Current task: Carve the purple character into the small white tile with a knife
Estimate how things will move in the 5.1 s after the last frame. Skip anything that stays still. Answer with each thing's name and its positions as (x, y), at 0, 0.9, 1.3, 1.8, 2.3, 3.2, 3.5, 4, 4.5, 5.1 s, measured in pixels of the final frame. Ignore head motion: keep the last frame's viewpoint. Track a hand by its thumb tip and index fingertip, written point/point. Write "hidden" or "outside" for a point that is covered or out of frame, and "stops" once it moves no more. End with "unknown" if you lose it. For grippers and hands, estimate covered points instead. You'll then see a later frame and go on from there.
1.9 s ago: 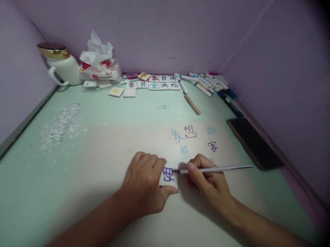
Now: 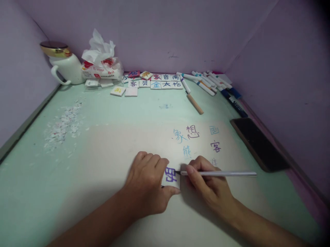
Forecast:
small white tile with purple character: (171, 175) (171, 175) (171, 174) (172, 176) (172, 176) (172, 164) (172, 167) (167, 168) (163, 170) (168, 167)
silver craft knife: (217, 174) (216, 171) (221, 158) (222, 153) (217, 170) (202, 165) (202, 170) (203, 183) (201, 188) (205, 179)
left hand: (176, 186)/(168, 171) (175, 187)/(169, 170) (175, 184)/(170, 170) (172, 183)/(172, 169) (177, 184)/(172, 169) (161, 169)/(157, 171) (163, 169)/(155, 173) (172, 169)/(162, 169) (168, 172)/(159, 172) (150, 168)/(158, 161)
right hand: (188, 167)/(194, 181) (189, 165)/(194, 181) (201, 151)/(201, 165) (206, 146)/(205, 158) (195, 157)/(191, 154) (178, 152)/(185, 152) (178, 157)/(186, 156) (176, 164)/(186, 164) (172, 169)/(185, 170) (176, 160)/(188, 163)

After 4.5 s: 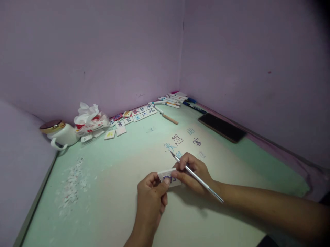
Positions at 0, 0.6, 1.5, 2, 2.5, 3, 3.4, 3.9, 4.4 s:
silver craft knife: (196, 176) (196, 169) (195, 170) (207, 165) (205, 156) (203, 148) (190, 151) (190, 151) (192, 155)
left hand: (171, 177)/(167, 182) (159, 182)/(163, 174) (161, 178)/(164, 187) (152, 175)/(153, 172) (180, 183)/(166, 165) (173, 187)/(165, 165) (173, 183)/(166, 169) (173, 182)/(168, 168) (173, 182)/(169, 169)
right hand: (173, 173)/(182, 170) (173, 166)/(182, 164) (173, 167)/(180, 164) (189, 162)/(195, 161) unknown

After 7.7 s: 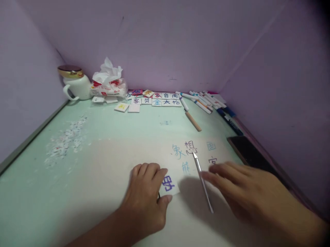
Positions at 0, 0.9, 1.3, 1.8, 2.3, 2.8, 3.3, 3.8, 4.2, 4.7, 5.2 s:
small white tile with purple character: (167, 184) (167, 184) (167, 184) (171, 183) (170, 185) (172, 185) (172, 186) (172, 186) (172, 186) (172, 186) (174, 189)
silver craft knife: (203, 181) (235, 209) (218, 186) (219, 170) (216, 173) (215, 176) (212, 178) (211, 176) (208, 174) stops
left hand: (164, 195)/(169, 175) (165, 195)/(168, 175) (165, 194)/(169, 176) (161, 195)/(173, 171) (170, 197)/(173, 174) (173, 194)/(174, 176) (173, 193)/(175, 179) (173, 197)/(175, 178) (171, 197)/(177, 173) (172, 197)/(173, 181) (170, 199)/(181, 182)
right hand: (219, 185)/(204, 182) (206, 186)/(208, 191) (190, 176)/(188, 179) (193, 170)/(190, 174) (196, 172)/(195, 179) (190, 178)/(189, 186) (189, 181)/(187, 188) (186, 178)/(186, 186) (185, 177)/(188, 188) (185, 175)/(188, 187) (187, 176)/(191, 187)

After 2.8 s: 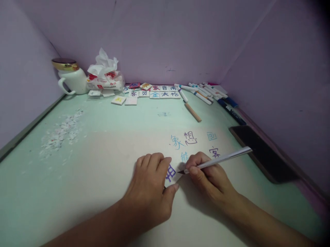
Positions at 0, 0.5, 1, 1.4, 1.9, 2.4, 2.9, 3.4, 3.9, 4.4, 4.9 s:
silver craft knife: (215, 161) (213, 164) (211, 162) (208, 160) (206, 158) (208, 159) (209, 160) (217, 157) (213, 162) (213, 158) (219, 153)
left hand: (172, 183)/(173, 165) (171, 183)/(173, 168) (172, 186)/(174, 167) (169, 186)/(175, 162) (171, 187)/(171, 170) (168, 188)/(180, 170) (168, 185)/(179, 171) (169, 185)/(175, 166) (169, 185)/(175, 167) (168, 185)/(175, 167) (161, 175)/(178, 163)
right hand: (189, 165)/(187, 174) (188, 168)/(186, 175) (184, 166)/(185, 174) (184, 164)/(186, 175) (183, 163)/(187, 175) (185, 163)/(189, 174) (186, 164)/(190, 176) (194, 160)/(195, 170) (188, 166)/(191, 176) (189, 160)/(192, 170) (197, 150)/(194, 159)

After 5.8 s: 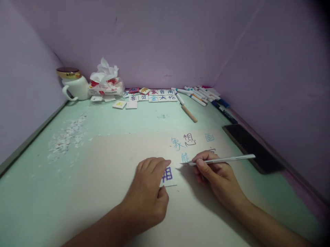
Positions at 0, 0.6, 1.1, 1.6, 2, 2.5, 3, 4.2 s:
silver craft knife: (218, 160) (200, 153) (200, 157) (201, 161) (200, 163) (197, 158) (207, 153) (201, 159)
left hand: (159, 189)/(172, 163) (167, 184)/(168, 167) (169, 184)/(169, 170) stops
right hand: (195, 158)/(194, 164) (183, 156)/(184, 166) (182, 161)/(182, 171) (180, 167)/(180, 174) (178, 170)/(181, 175) (178, 167)/(181, 172) (186, 160)/(186, 168) (182, 166)/(181, 173)

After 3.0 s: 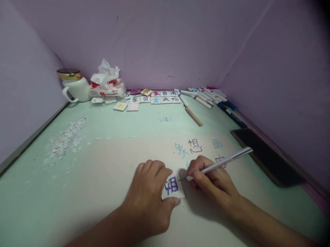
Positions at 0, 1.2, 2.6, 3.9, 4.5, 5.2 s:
silver craft knife: (216, 165) (209, 171) (205, 170) (207, 172) (209, 175) (218, 190)
left hand: (173, 197)/(172, 183) (172, 196)/(173, 182) (171, 196)/(173, 184) (179, 205)/(176, 171) (172, 199)/(172, 179) (178, 193)/(168, 181)
right hand: (192, 171)/(192, 181) (187, 178)/(186, 187) (182, 180)/(187, 187) (184, 175)/(191, 187) (184, 177)/(192, 189) (188, 182)/(196, 196)

